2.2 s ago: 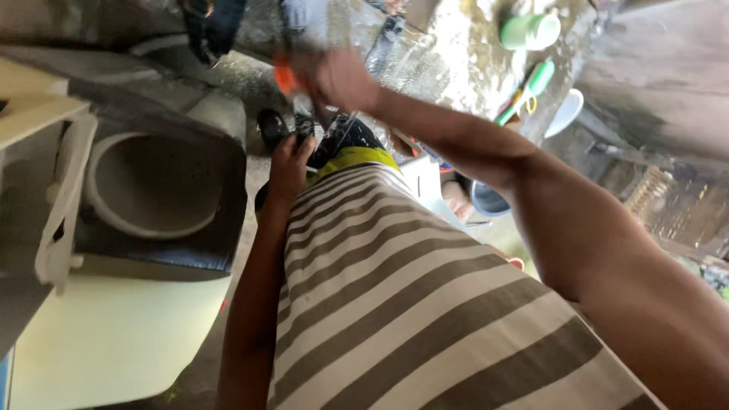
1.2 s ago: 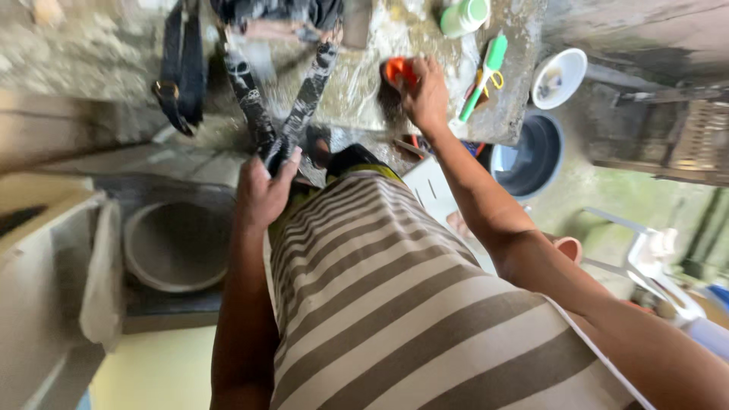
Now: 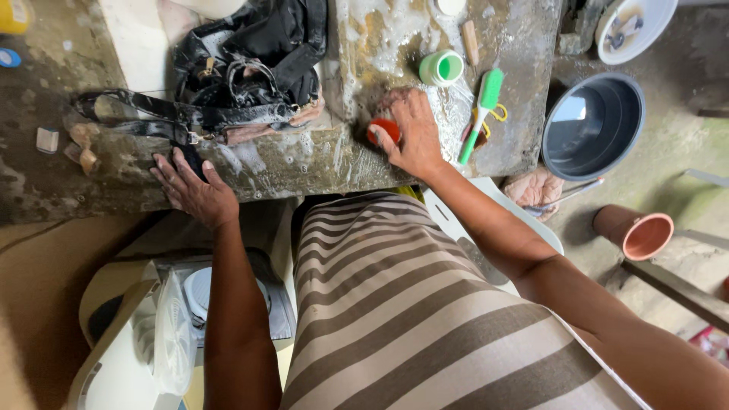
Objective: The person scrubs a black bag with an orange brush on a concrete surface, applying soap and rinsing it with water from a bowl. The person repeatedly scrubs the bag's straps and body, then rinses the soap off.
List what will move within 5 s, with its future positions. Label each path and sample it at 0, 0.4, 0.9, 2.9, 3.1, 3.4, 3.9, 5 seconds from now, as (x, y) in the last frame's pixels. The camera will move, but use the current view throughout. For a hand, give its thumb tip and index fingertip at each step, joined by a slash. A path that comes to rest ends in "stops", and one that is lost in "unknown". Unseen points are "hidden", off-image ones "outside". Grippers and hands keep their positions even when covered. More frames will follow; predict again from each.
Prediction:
black bag with straps: (248, 68) (256, 77) (257, 98) (258, 101) (249, 91) (249, 95) (256, 92) (237, 96)
orange scrub brush: (384, 132) (421, 147) stops
light green jar: (440, 68) (440, 68) (440, 68) (440, 68) (440, 68) (483, 81) (484, 68) hidden
white jar lid: (451, 5) (451, 5) (451, 5) hidden (515, 39) (499, 79) (493, 68) hidden
left hand: (204, 161)/(176, 149) (188, 163)/(181, 154) (63, 142)/(84, 132) (190, 150)/(153, 157) (180, 145)/(156, 153) (184, 142)/(149, 148) (188, 138)/(153, 142) (186, 139)/(158, 138)
right hand: (375, 131)/(391, 110) (300, 119)/(293, 61) (302, 55)/(306, 61) unknown

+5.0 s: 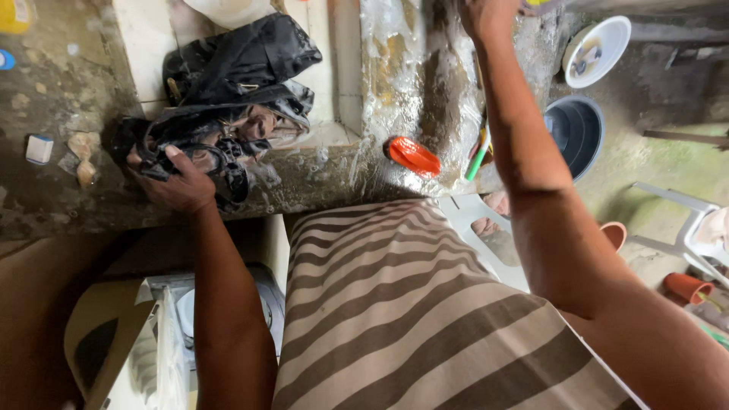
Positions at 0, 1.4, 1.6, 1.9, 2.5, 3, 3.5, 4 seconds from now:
black bag with straps: (228, 105) (225, 114) (221, 116) (226, 114) (268, 136) (268, 136) (268, 136) (260, 97)
translucent white plastic tub: (231, 9) (336, 37) (344, 57) (395, 98) (470, 94) stops
left hand: (170, 147)/(138, 144) (173, 148)/(149, 143) (171, 149)/(147, 143) (172, 148)/(142, 143) (144, 133)/(78, 105) outside (264, 61)/(225, 15) outside/(199, 3)
right hand: outside (340, 11)/(355, 14) (349, 2)/(373, 16) (421, 63)/(445, 81) (459, 140)/(482, 123) (398, 184)/(401, 165) (386, 182)/(385, 162) (341, 142)/(347, 117)

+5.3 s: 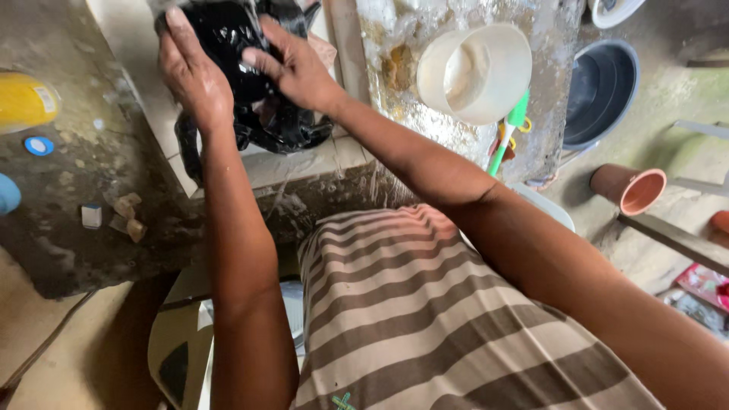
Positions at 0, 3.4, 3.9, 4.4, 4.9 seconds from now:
black bag with straps: (245, 74) hidden (222, 91) (225, 93) (227, 96)
left hand: (179, 33)/(184, 22) (243, 162)/(240, 166) stops

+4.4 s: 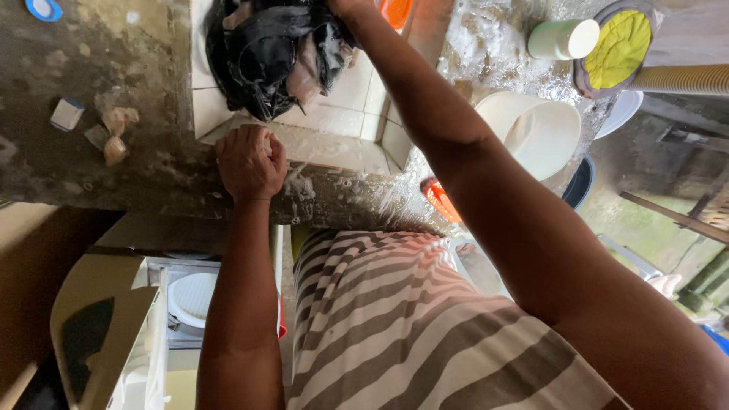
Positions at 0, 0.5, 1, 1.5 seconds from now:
black bag with straps: (287, 62) (290, 66) (295, 65) (273, 46)

